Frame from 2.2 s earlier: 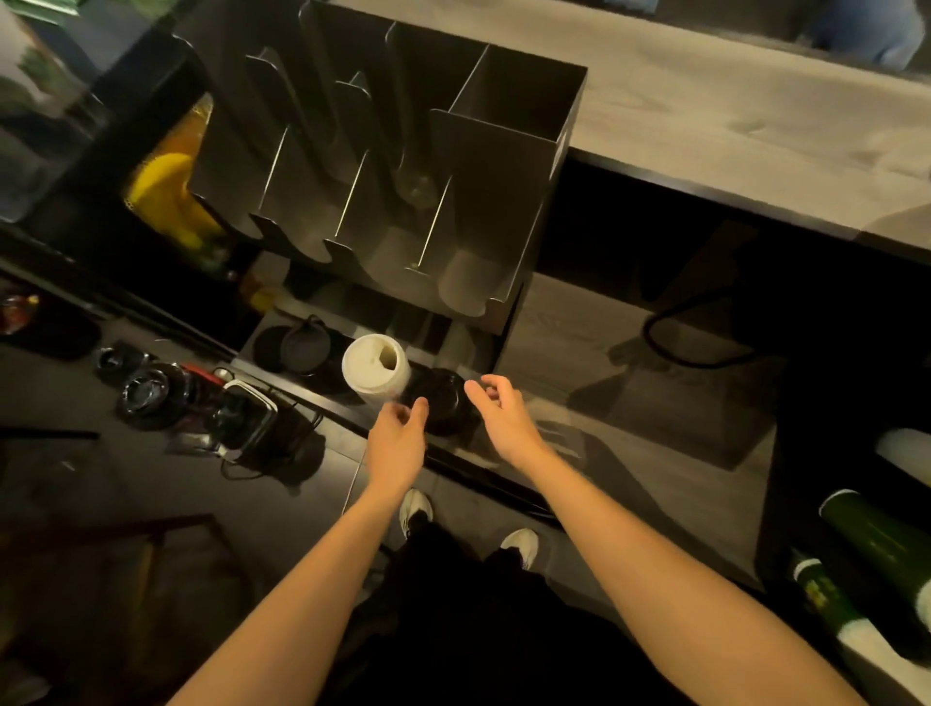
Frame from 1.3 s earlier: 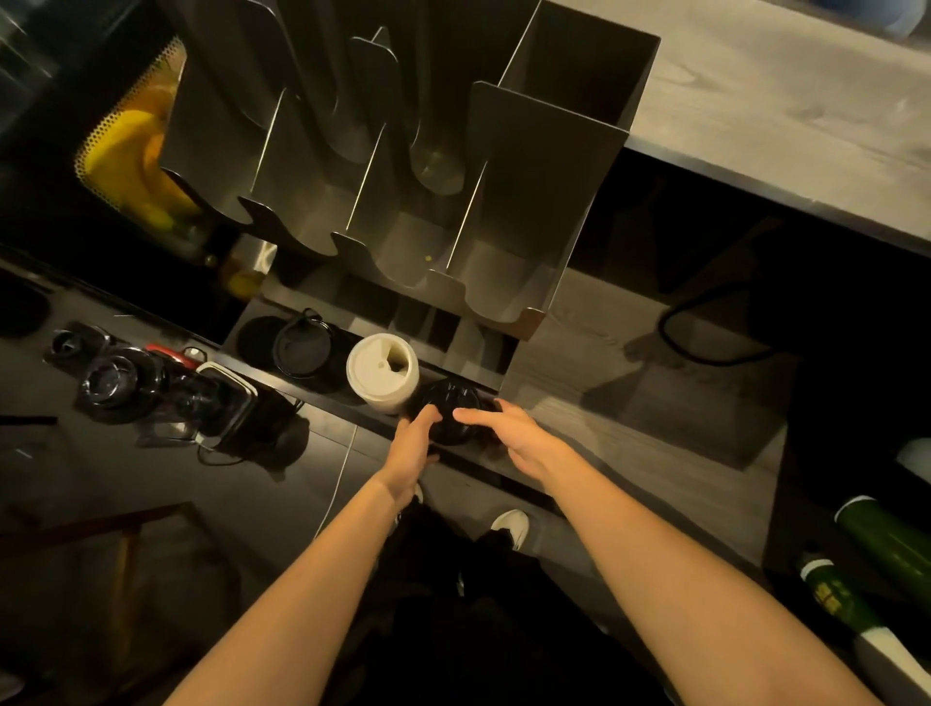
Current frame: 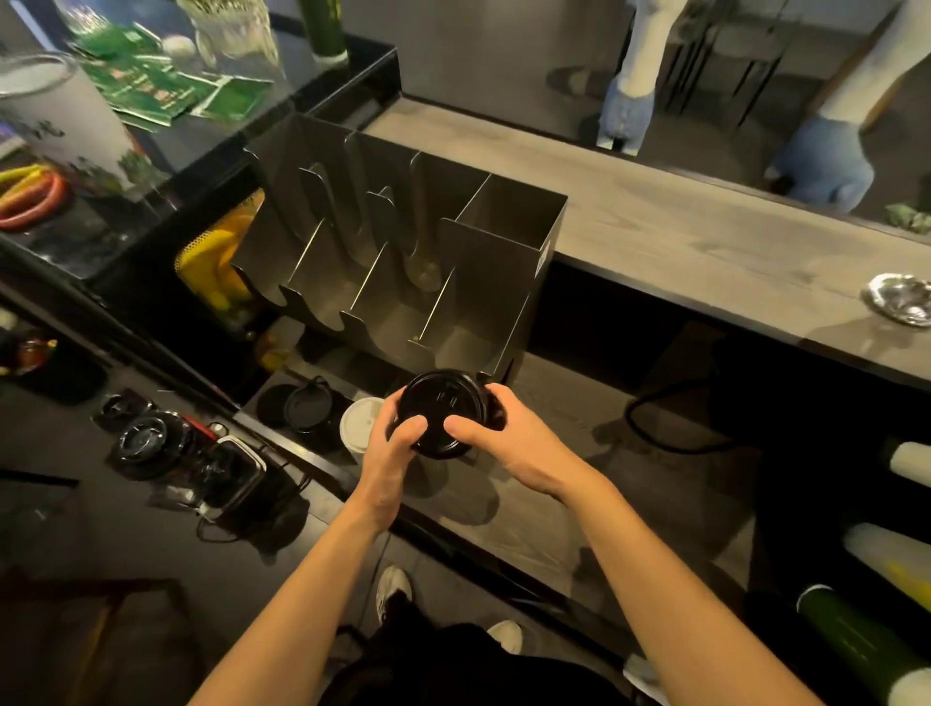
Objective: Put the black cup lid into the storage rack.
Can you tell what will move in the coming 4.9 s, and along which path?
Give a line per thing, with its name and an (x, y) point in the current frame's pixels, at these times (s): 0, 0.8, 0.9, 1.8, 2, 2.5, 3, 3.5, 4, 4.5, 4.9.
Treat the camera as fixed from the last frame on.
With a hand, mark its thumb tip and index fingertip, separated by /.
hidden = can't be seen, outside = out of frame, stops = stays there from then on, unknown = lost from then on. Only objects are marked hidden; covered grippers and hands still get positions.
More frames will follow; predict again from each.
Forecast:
stack of glossy black cup lids: (444, 413) (462, 333) (458, 326) (467, 324) (462, 335) (463, 338) (472, 342) (469, 342) (470, 340) (450, 355) (463, 337)
left hand: (436, 418)/(429, 392) (447, 338)/(442, 326) (448, 329)/(433, 319) (455, 330)/(438, 326) (446, 355)/(441, 365) (454, 346)/(461, 360) (461, 346)/(456, 373) (460, 345)/(447, 369) (449, 339)/(446, 367) (409, 352)/(415, 368) (350, 400)/(353, 419)
right hand: (443, 417)/(463, 388) (434, 314)/(443, 291) (432, 308)/(436, 278) (441, 312)/(450, 293) (437, 326)/(448, 303) (444, 325)/(460, 322) (446, 329)/(463, 303) (457, 317)/(450, 288) (462, 311)/(464, 293) (439, 303)/(436, 290) (363, 374)/(355, 366)

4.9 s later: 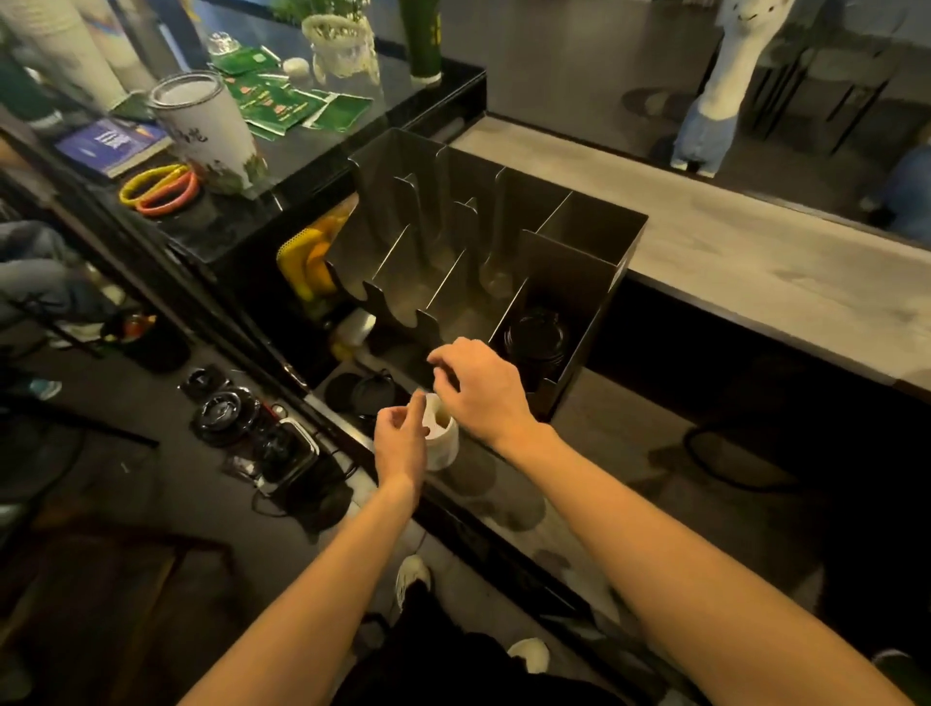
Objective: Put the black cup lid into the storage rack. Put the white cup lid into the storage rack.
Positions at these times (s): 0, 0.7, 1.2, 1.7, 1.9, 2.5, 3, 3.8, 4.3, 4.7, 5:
stack of white cup lids: (438, 429) (425, 421) (424, 446) (413, 413) (408, 393) (455, 316) (461, 299) (474, 298) (459, 298) (473, 298) (473, 298)
left hand: (419, 391)/(418, 409) (413, 402)/(406, 434) (410, 423)/(420, 441) (397, 396)/(413, 403) (392, 385)/(406, 382) (443, 312)/(441, 302) (445, 279)/(455, 311) (447, 284)/(464, 334) (428, 301)/(450, 331) (353, 362)/(361, 373) (351, 391)/(335, 403)
right hand: (436, 367)/(429, 359) (411, 416)/(436, 410) (413, 426)/(442, 429) (404, 396)/(417, 376) (396, 382)/(401, 361) (439, 304)/(460, 262) (450, 264)/(456, 273) (472, 251)/(474, 245) (447, 265)/(459, 240) (362, 331)/(358, 319) (357, 387)/(384, 358)

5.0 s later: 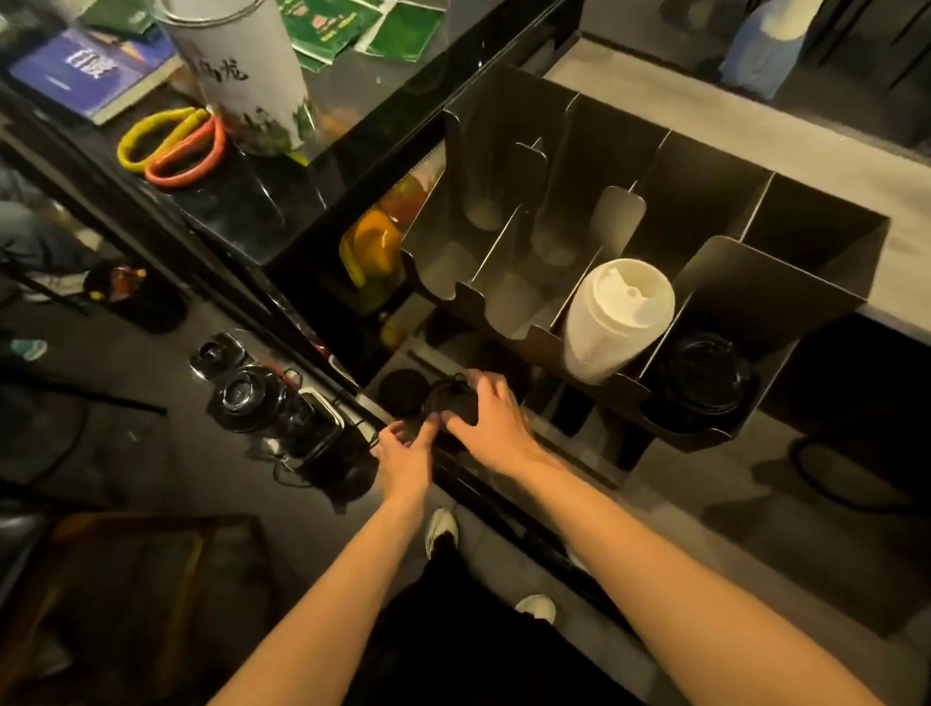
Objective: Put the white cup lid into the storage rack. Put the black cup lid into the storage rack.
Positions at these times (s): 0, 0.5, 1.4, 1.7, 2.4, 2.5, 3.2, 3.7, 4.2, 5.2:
stack of black cup lids with stopper tabs: (451, 406) (451, 409) (447, 419) (444, 421) (442, 413) (439, 408) (463, 352) (508, 273) (519, 267) (523, 266)
left hand: (431, 412)/(406, 419) (443, 411)/(444, 414) (431, 408)/(429, 421) (429, 420)/(436, 427) (432, 409)/(422, 410) (428, 406)/(419, 401) (463, 356)/(428, 341) (491, 272)/(477, 282) (511, 256)/(479, 275) (511, 273)/(473, 294)
right hand: (444, 411)/(467, 368) (445, 405)/(470, 385) (433, 416)/(477, 400) (429, 422)/(475, 403) (438, 418)/(467, 396) (432, 409)/(469, 381) (447, 364)/(502, 288) (492, 270)/(522, 241) (511, 253)/(528, 243) (502, 248)/(527, 242)

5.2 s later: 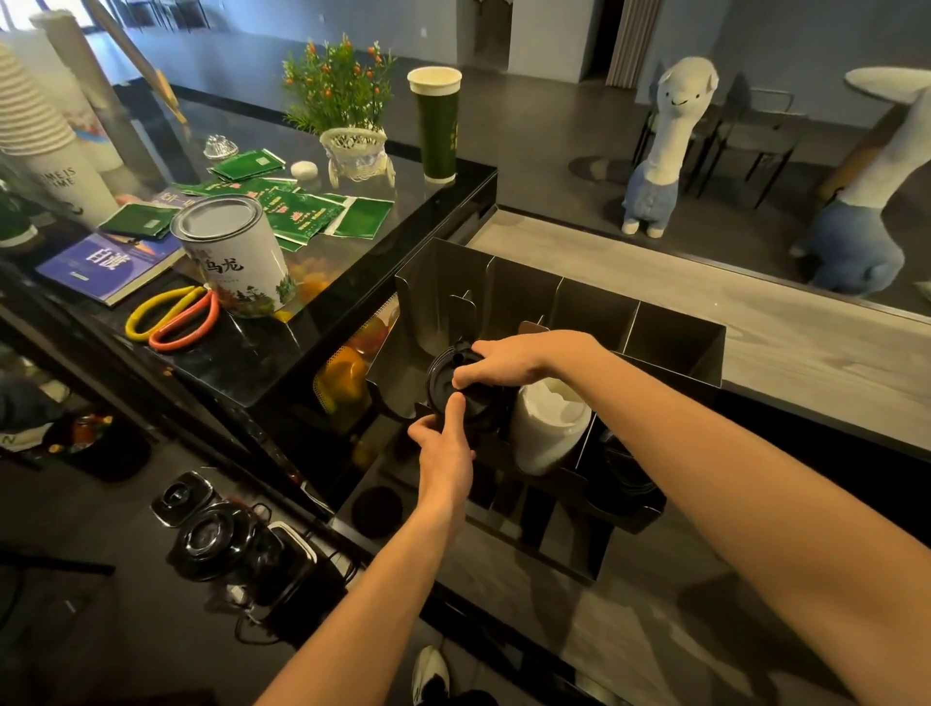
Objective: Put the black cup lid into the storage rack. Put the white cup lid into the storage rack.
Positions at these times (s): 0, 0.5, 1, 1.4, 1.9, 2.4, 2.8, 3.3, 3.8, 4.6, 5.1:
left hand: (455, 393)/(429, 411) (459, 397)/(441, 421) (458, 396)/(445, 422) (451, 401)/(450, 424) (457, 400)/(451, 422) (453, 396)/(456, 423) (461, 401)/(444, 421) (456, 393)/(447, 419) (434, 390)/(433, 412) (365, 468)/(353, 465) (363, 504)/(346, 494)
right hand: (446, 374)/(468, 366) (456, 387)/(473, 359) (463, 385)/(474, 361) (461, 377)/(478, 361) (463, 379)/(480, 361) (465, 387)/(497, 377) (475, 395)/(490, 373) (487, 385)/(499, 374) (475, 368)/(483, 354) (380, 473)/(383, 445) (371, 506)/(385, 475)

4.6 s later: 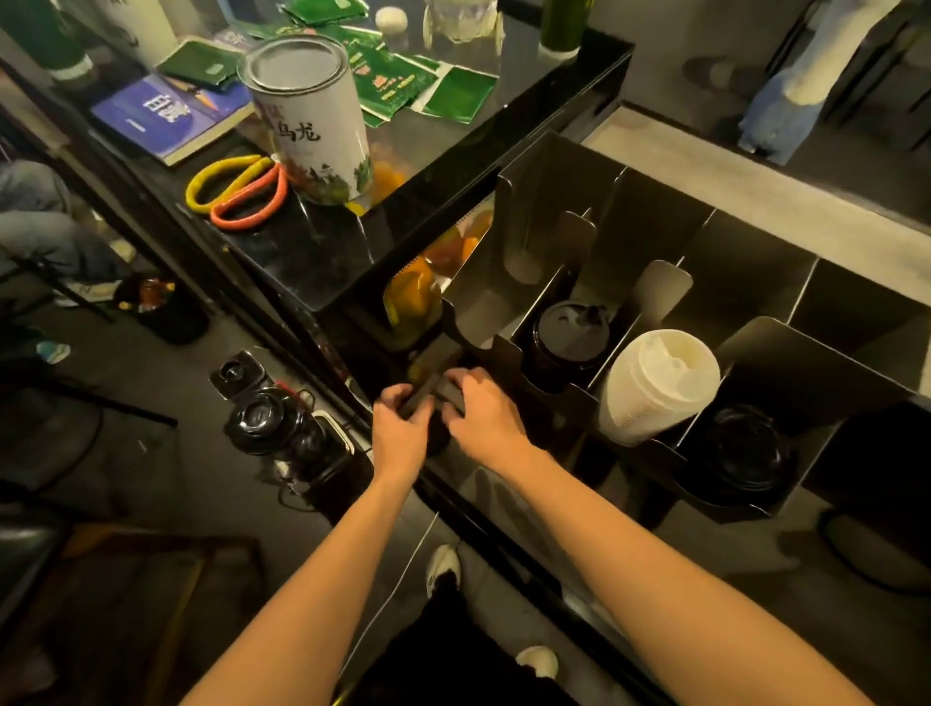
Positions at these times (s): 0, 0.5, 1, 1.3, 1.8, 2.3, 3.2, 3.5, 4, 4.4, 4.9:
small black cup lid: (433, 432) (422, 424) (417, 431) (421, 417) (429, 370) (501, 276) (479, 310) (494, 305) (485, 321) stops
left hand: (427, 393)/(414, 387) (416, 425)/(398, 410) (414, 436)/(398, 419) (414, 404)/(410, 395) (410, 362)/(404, 349) (468, 281)/(461, 264) (466, 295)/(471, 267) (494, 297)/(497, 272) (663, 382)/(670, 313) (690, 420)/(675, 322) (692, 423)/(703, 349)
right hand: (444, 404)/(449, 373) (424, 429)/(440, 399) (416, 448)/(434, 408) (413, 438)/(429, 388) (418, 400)/(436, 328) (484, 293)/(530, 217) (476, 317)/(501, 302) (496, 284)/(509, 271) (679, 359)/(703, 332) (673, 368)/(681, 335) (708, 443)/(745, 385)

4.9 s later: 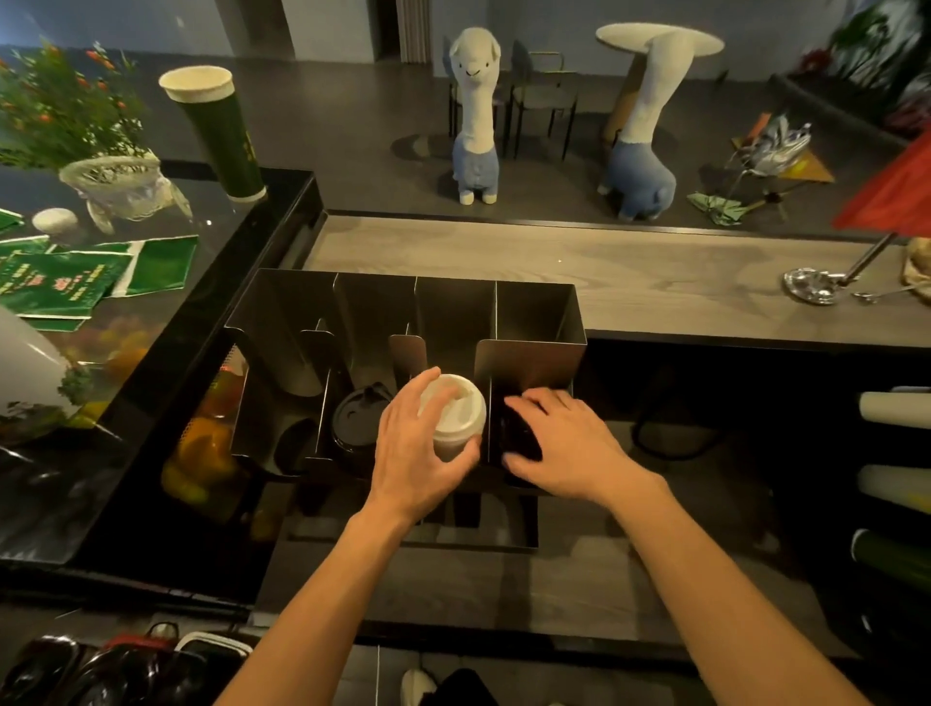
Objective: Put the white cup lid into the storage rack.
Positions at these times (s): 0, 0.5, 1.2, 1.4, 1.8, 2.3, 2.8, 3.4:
left hand: (480, 440)/(457, 382) (481, 438)/(458, 389) (399, 428)/(378, 376) (399, 424)/(374, 370) (398, 430)/(365, 372) (396, 431)/(369, 378) (393, 440)/(374, 384) (468, 438)/(466, 398)
right hand: (501, 447)/(503, 388) (509, 462)/(500, 384) (414, 423)/(418, 377) (413, 425)/(420, 380) (418, 423)/(425, 370) (419, 429)/(423, 375) (421, 438)/(422, 381) (503, 449)/(500, 405)

